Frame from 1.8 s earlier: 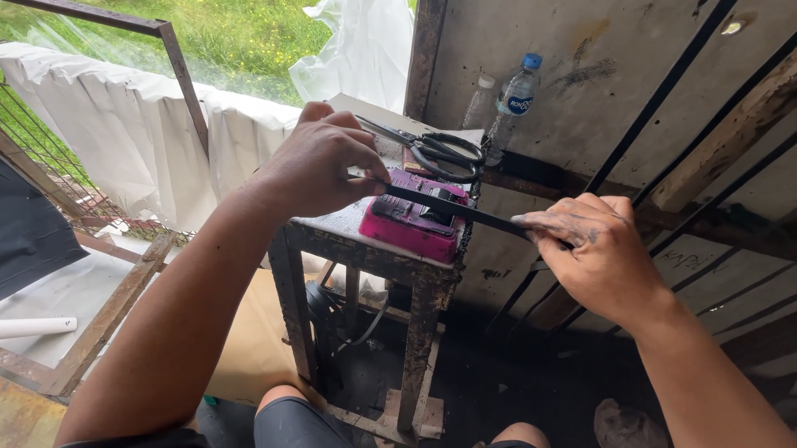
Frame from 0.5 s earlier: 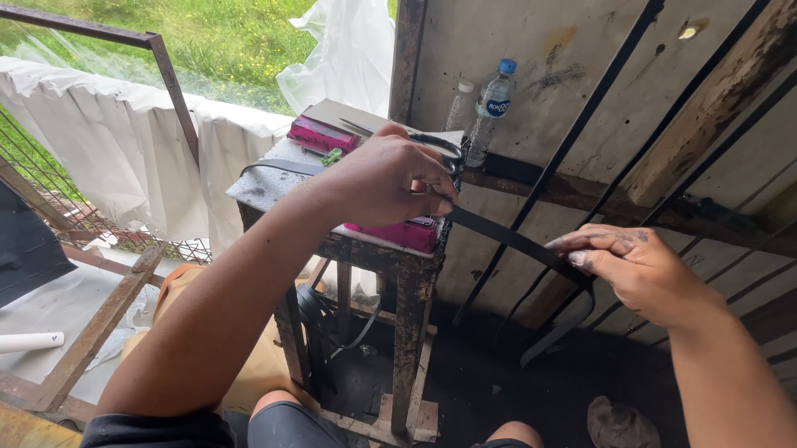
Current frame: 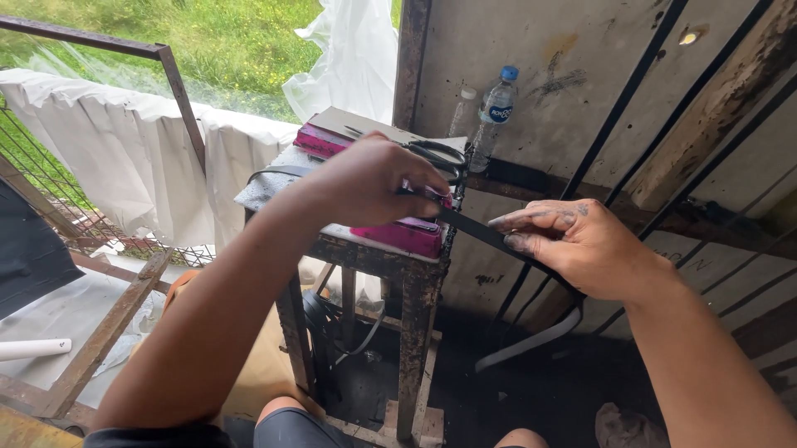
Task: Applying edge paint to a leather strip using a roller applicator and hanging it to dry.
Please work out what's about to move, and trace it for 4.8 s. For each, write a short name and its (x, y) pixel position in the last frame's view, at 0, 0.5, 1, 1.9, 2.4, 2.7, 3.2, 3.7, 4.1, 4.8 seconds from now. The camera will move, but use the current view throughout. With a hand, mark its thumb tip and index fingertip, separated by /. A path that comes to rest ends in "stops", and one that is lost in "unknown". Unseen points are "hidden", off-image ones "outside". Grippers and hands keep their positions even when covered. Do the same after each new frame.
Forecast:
black leather strip: (471, 227) (401, 191) (395, 192) (479, 221) (503, 231) (496, 228) (432, 203) (412, 196) (443, 207) (507, 224)
left hand: (439, 213)/(452, 195) (343, 177)/(343, 162) (334, 173)/(335, 167) (423, 207)/(423, 200) (456, 210)/(459, 203) (476, 216)/(478, 204) (351, 181)/(352, 167) (327, 171)/(329, 163) (355, 183)/(356, 179) (427, 205)/(428, 198)
right hand: (514, 242)/(494, 230) (469, 210)/(470, 209) (461, 207)/(468, 210) (559, 240)/(543, 233) (572, 241)/(542, 238) (521, 234)/(507, 231) (486, 219)/(481, 212) (455, 206)/(461, 205) (488, 215)/(488, 211) (563, 235)/(548, 227)

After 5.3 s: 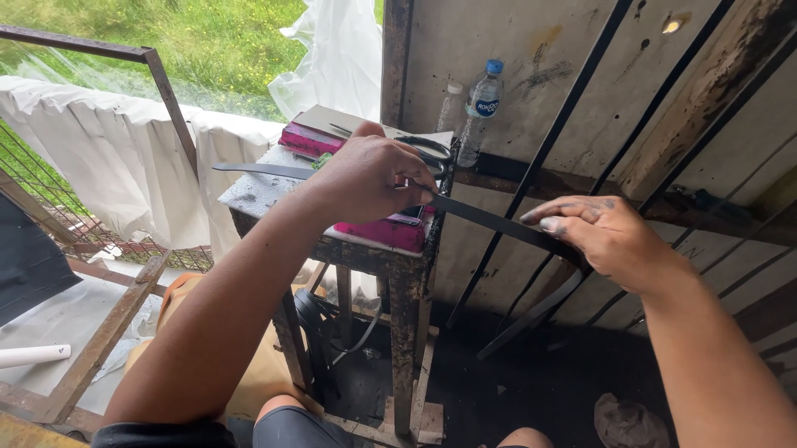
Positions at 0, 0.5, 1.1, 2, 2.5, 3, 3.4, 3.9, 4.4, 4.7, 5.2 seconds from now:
black leather strip: (517, 231) (471, 216) (422, 197) (478, 217) (512, 231) (528, 235) (492, 224) (460, 212) (439, 206) (462, 214) (511, 228)
left hand: (433, 198)/(437, 192) (403, 192)/(408, 175) (315, 169)/(315, 160) (377, 192)/(379, 186) (409, 201)/(414, 192) (438, 196)/(437, 194) (445, 205)/(447, 191) (331, 171)/(340, 155) (314, 168)/(314, 163) (339, 175)/(337, 170) (394, 192)/(393, 183)
right hand: (548, 220)/(524, 224) (496, 216)/(482, 213) (445, 203)/(455, 197) (518, 224)/(507, 218) (551, 243)/(542, 236) (549, 240)/(531, 236) (511, 220)/(495, 224) (477, 208)/(471, 207) (455, 205)/(460, 202) (480, 210)/(482, 208) (537, 233)/(527, 224)

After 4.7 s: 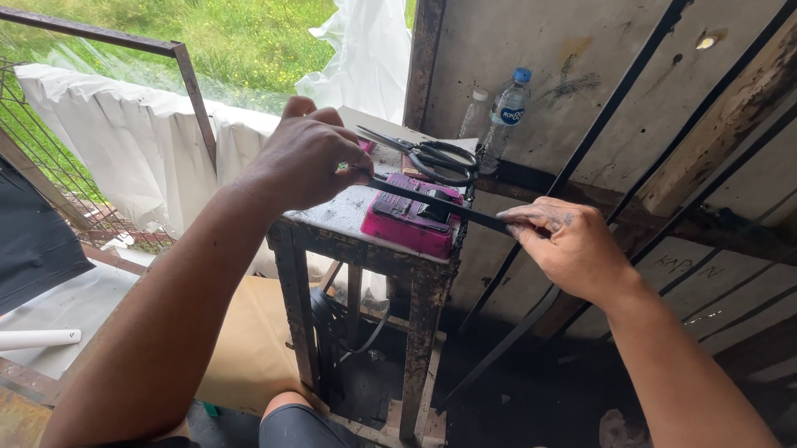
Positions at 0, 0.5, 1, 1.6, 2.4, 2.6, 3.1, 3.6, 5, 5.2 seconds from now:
black leather strip: (492, 223) (541, 239) (568, 255) (585, 276) (510, 223) (502, 221) (501, 224) (548, 239) (614, 247) (628, 243)
left hand: (369, 178)/(368, 173) (423, 198)/(422, 188) (450, 209)/(452, 198) (486, 213)/(484, 200) (387, 178)/(386, 171) (376, 173)/(378, 171) (382, 179)/(381, 175) (433, 198)/(433, 189) (472, 218)/(471, 204) (480, 216)/(480, 204)
right hand: (510, 220)/(511, 218) (566, 246)/(555, 237) (592, 262)/(577, 254) (560, 243)/(543, 240) (529, 221)/(519, 221) (521, 217)/(512, 218) (515, 220)/(515, 225) (571, 244)/(560, 238) (642, 249)/(625, 245) (659, 244)/(639, 240)

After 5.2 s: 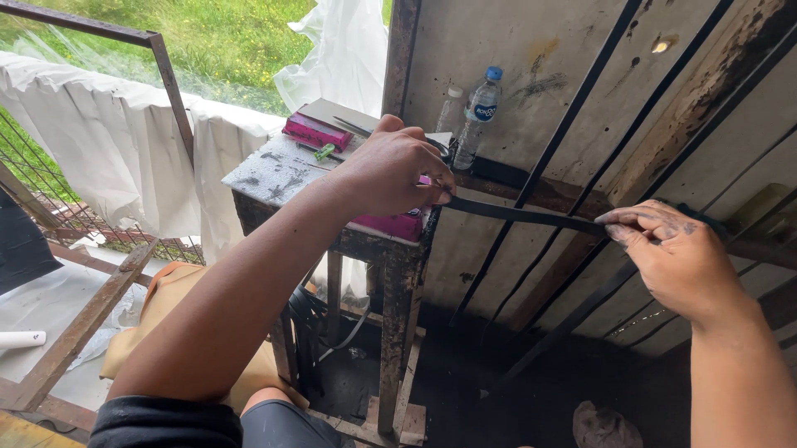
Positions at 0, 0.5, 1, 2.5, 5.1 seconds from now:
black leather strip: (588, 227) (613, 230) (626, 278) hidden hidden
left hand: (452, 201)/(452, 191) (458, 204)/(462, 199) (476, 223)/(483, 219) outside unknown
right hand: (616, 229)/(599, 226) (628, 233)/(618, 229) (634, 250)/(624, 239) outside unknown

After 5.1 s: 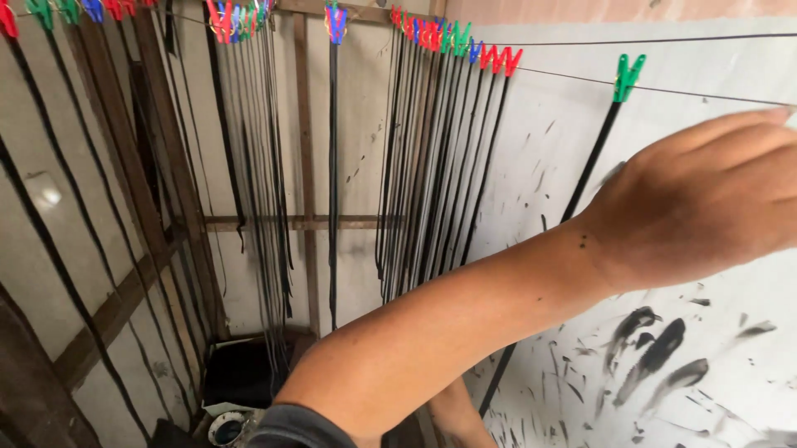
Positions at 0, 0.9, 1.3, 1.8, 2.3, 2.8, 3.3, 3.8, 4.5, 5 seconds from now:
black leather strip: hidden (381, 300) (381, 255) (371, 234) (369, 213) (375, 197) (378, 187) (373, 182) (366, 180) (355, 177)
red clothespin: hidden (322, 50) (333, 31) (333, 29) (340, 23) (346, 33) (352, 42) (351, 44) (354, 36) (344, 35)
left hand: (771, 156)/(753, 219) (315, 66)/(310, 57) (324, 47)/(320, 27) (321, 41)/(327, 10) (302, 16)/(334, 13) (296, 1)/(329, 19) (294, 8)/(327, 29) (295, 10)/(326, 31) (320, 18)/(366, 3) (313, 24)/(355, 11)

